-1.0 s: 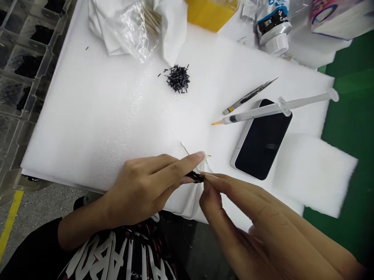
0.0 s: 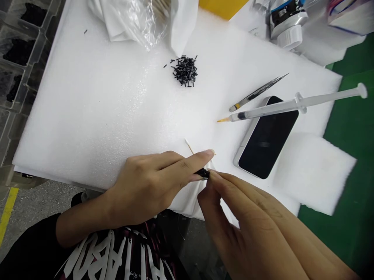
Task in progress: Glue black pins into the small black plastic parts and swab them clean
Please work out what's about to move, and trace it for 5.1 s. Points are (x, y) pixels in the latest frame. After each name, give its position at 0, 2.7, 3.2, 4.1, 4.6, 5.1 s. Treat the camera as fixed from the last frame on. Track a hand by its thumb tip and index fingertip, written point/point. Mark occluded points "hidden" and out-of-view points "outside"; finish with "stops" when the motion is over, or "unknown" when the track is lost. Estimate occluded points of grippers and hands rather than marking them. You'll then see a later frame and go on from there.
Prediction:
small black plastic part: (202, 173) (207, 176) (205, 175) (185, 174) (183, 171) (182, 174)
right hand: (202, 190)/(196, 170) (207, 184)/(207, 171) (196, 190)/(205, 168) (184, 182)/(210, 170) (181, 179)/(200, 175) (193, 174)/(194, 185)

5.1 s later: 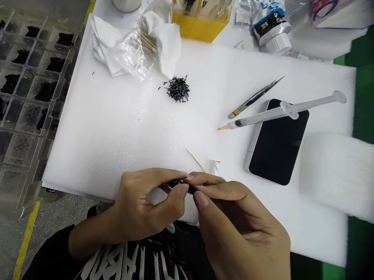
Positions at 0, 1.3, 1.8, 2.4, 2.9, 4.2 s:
left hand: (184, 182)/(196, 181) (188, 186)/(203, 185) (184, 191)/(199, 186) (185, 191)/(206, 190) (188, 193)/(205, 190) (180, 190)/(190, 179)
right hand: (192, 184)/(193, 195) (189, 187)/(200, 199) (186, 187)/(194, 199) stops

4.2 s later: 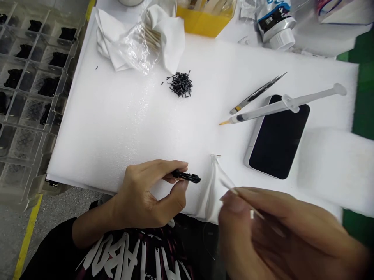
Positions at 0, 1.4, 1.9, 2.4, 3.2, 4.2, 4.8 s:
wooden cotton swab: hidden (222, 194) (221, 195) (219, 197) (222, 197) (239, 156) (192, 126)
left hand: (183, 181)/(192, 171) (183, 181)/(194, 172) (185, 183)/(195, 173) (186, 186)/(200, 176) (188, 185)/(199, 180) (182, 182)/(202, 174) (184, 181)/(198, 173)

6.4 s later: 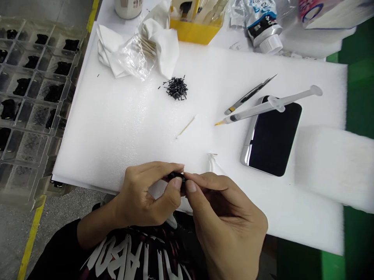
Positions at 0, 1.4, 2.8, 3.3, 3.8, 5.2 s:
small black plastic part: (177, 177) (183, 173) (182, 173) (183, 177) (185, 181) (184, 180)
wooden cotton swab: (186, 127) (218, 210) (203, 199) (223, 212) (224, 201) hidden
left hand: (179, 180)/(197, 172) (180, 179)/(191, 166) (180, 178)/(189, 166) (187, 186)/(193, 170) (188, 190)/(196, 174) (189, 191)/(200, 172)
right hand: (181, 177)/(180, 178) (195, 213)/(196, 198) (199, 197)/(188, 193) (208, 201)/(199, 189) (213, 195)/(216, 197) unknown

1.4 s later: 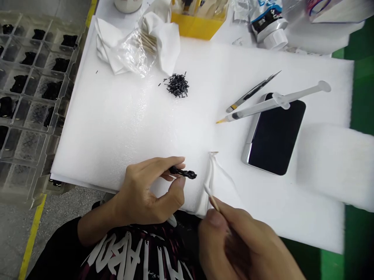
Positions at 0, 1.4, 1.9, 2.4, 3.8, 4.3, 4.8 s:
small black plastic part: (183, 172) (182, 171) (183, 175) (185, 179) stops
wooden cotton swab: (218, 209) (204, 198) (224, 212) (225, 200) hidden (212, 192) (215, 192)
left hand: (180, 178)/(192, 164) (180, 176)/(189, 164) (187, 185)/(193, 168) (188, 188)/(197, 173) (189, 190)/(200, 171) (184, 183)/(196, 167) (185, 183)/(198, 169)
right hand: (195, 212)/(196, 197) (199, 196)/(188, 192) (209, 200)/(199, 188) (214, 194)/(216, 196) unknown

